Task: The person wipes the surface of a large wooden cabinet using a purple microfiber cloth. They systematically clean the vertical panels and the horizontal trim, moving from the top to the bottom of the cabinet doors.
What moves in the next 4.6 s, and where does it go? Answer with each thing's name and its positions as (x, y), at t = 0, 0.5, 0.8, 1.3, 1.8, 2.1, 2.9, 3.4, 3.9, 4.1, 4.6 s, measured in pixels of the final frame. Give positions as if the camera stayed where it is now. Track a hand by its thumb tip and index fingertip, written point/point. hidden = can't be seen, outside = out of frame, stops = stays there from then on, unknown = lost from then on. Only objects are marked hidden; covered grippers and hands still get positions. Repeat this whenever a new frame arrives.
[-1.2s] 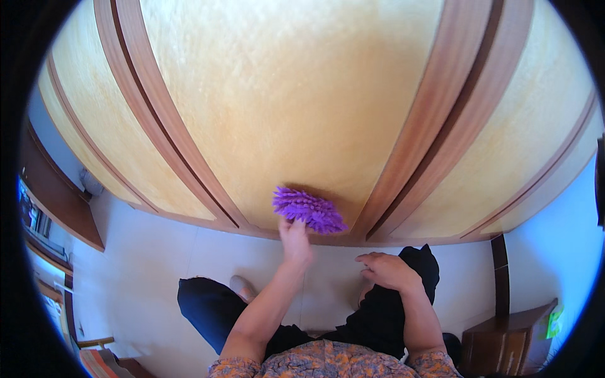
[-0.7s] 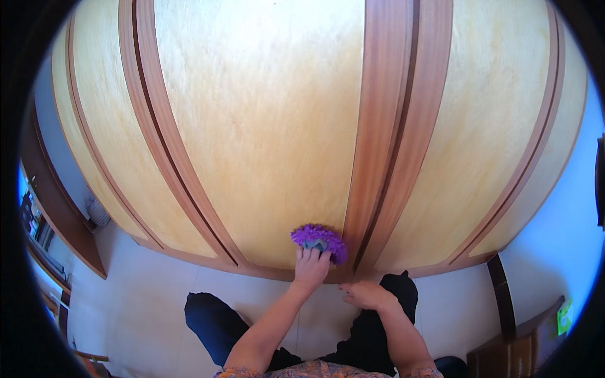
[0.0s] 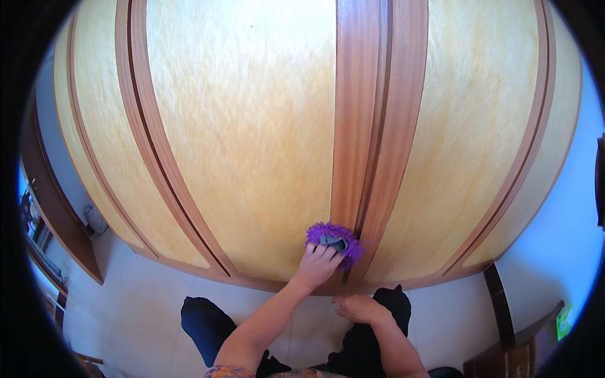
purple microfiber cloth: (334, 244) (348, 176) (307, 215) (215, 205) (177, 171) (188, 200) (198, 221) (118, 97) (105, 74) (98, 46) (111, 19)
left hand: (338, 259)/(341, 253) (358, 192)/(356, 183) (316, 232)/(311, 224) (225, 209)/(207, 196) (185, 176)/(167, 161) (198, 208)/(179, 192) (212, 233)/(204, 220) (130, 103)/(117, 87) (112, 75)/(106, 67) (106, 45)/(99, 43) (117, 21)/(114, 14)
right hand: (337, 311)/(333, 300) (338, 312)/(334, 303) (343, 312)/(340, 300) (330, 311)/(325, 301) (319, 299)/(316, 289) (303, 305)/(300, 294) (303, 308)/(302, 302) (268, 280)/(273, 276) (163, 174)/(172, 171) (145, 141)/(155, 138) (137, 94)/(147, 90)

